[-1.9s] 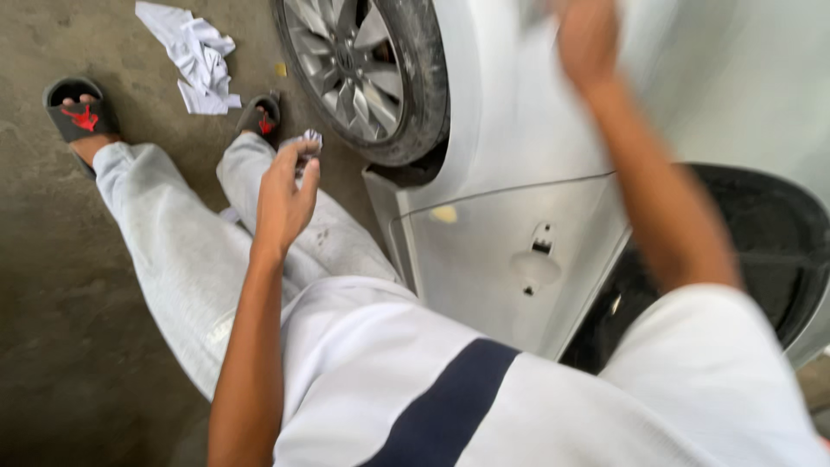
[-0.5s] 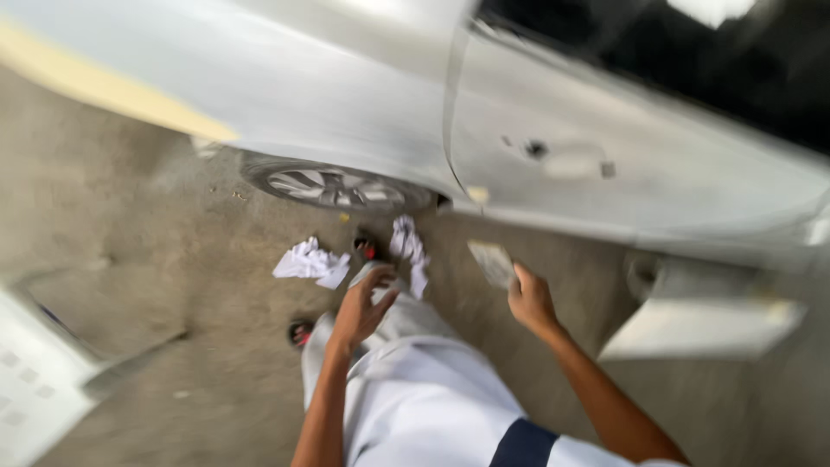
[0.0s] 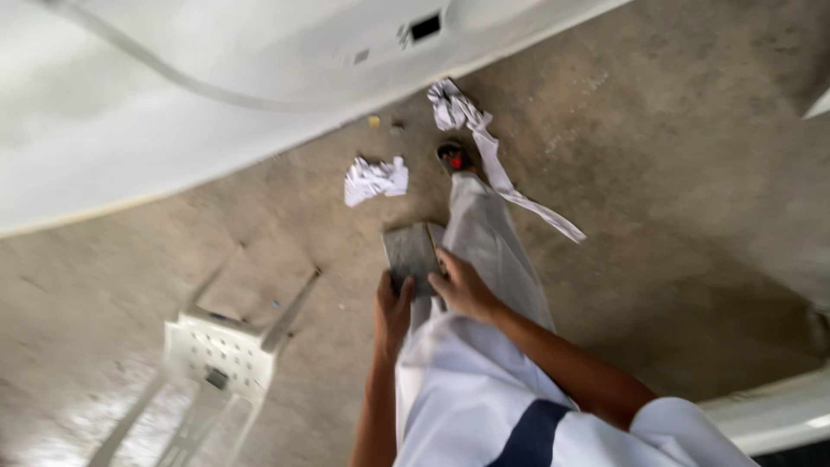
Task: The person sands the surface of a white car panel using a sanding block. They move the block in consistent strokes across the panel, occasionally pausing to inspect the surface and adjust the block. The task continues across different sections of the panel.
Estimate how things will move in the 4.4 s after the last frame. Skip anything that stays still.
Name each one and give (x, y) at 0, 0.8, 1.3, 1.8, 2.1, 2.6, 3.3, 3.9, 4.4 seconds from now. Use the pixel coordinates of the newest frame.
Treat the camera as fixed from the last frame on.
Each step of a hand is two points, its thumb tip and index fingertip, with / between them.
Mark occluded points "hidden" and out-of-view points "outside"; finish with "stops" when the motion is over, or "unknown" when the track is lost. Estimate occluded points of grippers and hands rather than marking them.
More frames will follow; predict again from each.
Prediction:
grey sandpaper sheet with yellow backing: (414, 257) (406, 210) (349, 229) (331, 230) (407, 210) (438, 220) (434, 219) (351, 254) (353, 237)
left hand: (413, 276)/(406, 282) (408, 218)/(416, 219) (358, 241)/(319, 215) (330, 225)/(343, 224) (391, 203)/(397, 205) (435, 241)/(437, 215) (411, 237)/(404, 213) (332, 262)/(324, 270) (314, 254)/(327, 243)
right hand: (429, 274)/(437, 246) (455, 222)/(459, 202) (494, 195)/(503, 187) (473, 194)/(472, 176) (442, 220)/(425, 196) (474, 172)/(464, 174) (462, 173)/(460, 167) (346, 255)/(338, 244) (359, 208)/(346, 204)

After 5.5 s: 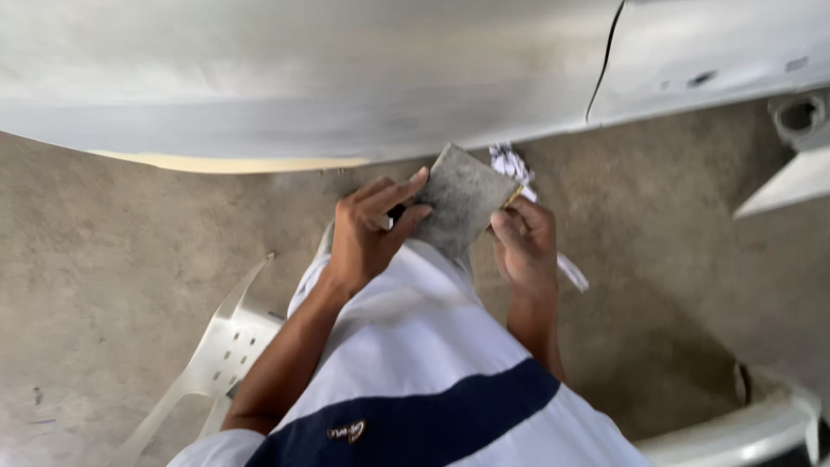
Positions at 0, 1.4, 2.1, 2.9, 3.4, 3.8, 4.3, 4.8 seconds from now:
grey sandpaper sheet with yellow backing: (460, 201) (429, 227) (422, 228) (403, 217) (560, 215) (484, 95) (400, 153) (548, 66)
left hand: (426, 215)/(423, 170) (413, 243)/(418, 219) (416, 250)/(411, 217) (404, 229)/(382, 186) (280, 164)/(315, 117) (287, 150)/(323, 123) (362, 160)/(363, 137) (340, 167)/(350, 153)
right hand: (500, 221)/(490, 212) (426, 237)/(433, 208) (434, 224)/(443, 225) (414, 232)/(409, 182) (485, 150)/(500, 149) (499, 134)/(508, 131) (421, 166)/(425, 166) (540, 108)/(546, 127)

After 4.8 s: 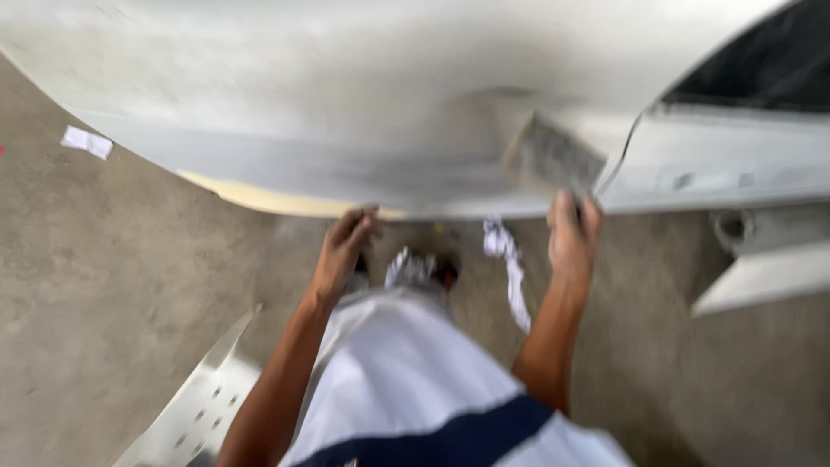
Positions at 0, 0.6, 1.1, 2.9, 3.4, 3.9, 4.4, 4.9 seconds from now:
grey sandpaper sheet with yellow backing: (555, 158) (424, 233) (598, 166) (533, 365) (443, 215) (432, 232) (445, 219) (449, 220)
orange and brown sanding block: hidden hidden outside outside (409, 241) (380, 220) (408, 212) (445, 227)
left hand: (368, 220)/(376, 209) (402, 233)/(395, 208) (355, 226)/(355, 215) outside (368, 189)/(380, 196) (362, 187)/(361, 187) (388, 196)/(383, 199) (425, 248)/(412, 245)
right hand: (548, 190)/(551, 207) (452, 243)/(456, 243) (566, 171)/(561, 183) (527, 368)/(530, 368) (438, 238)/(434, 216) (446, 233)/(441, 237) (464, 249)/(454, 252) (471, 255)/(472, 227)

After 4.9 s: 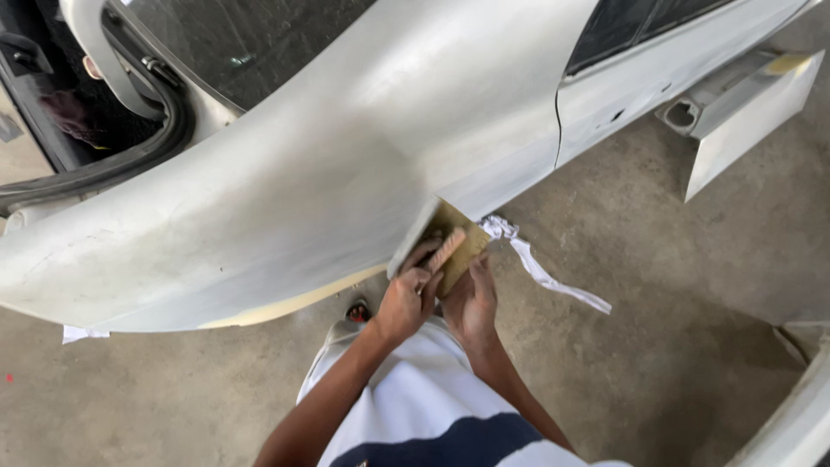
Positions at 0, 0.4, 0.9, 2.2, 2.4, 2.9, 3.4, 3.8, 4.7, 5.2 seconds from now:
grey sandpaper sheet with yellow backing: (444, 237) (410, 234) (415, 235) (405, 265) (404, 265) (390, 261) (393, 273) (391, 280) (374, 286) (397, 291)
orange and brown sanding block: (445, 250) (434, 239) (437, 247) (427, 273) (425, 269) (422, 267) (416, 273) (420, 273) (412, 285) (407, 295)
left hand: (435, 271)/(423, 275) (420, 269)/(411, 261) (418, 272)/(415, 261) (370, 278)/(362, 250) (365, 279)/(360, 256) (351, 291)/(352, 262) (374, 308)/(373, 270) (376, 322)/(381, 275) (374, 293)/(374, 272) (413, 309)/(414, 287)
right hand: (477, 258)/(465, 233) (450, 253)/(439, 230) (442, 257)/(443, 234) (461, 264)/(426, 249) (453, 258)/(423, 247) (412, 275)/(428, 247) (404, 273)/(418, 252) (407, 267)/(418, 257) (457, 280)/(463, 259) (415, 309)/(420, 285)

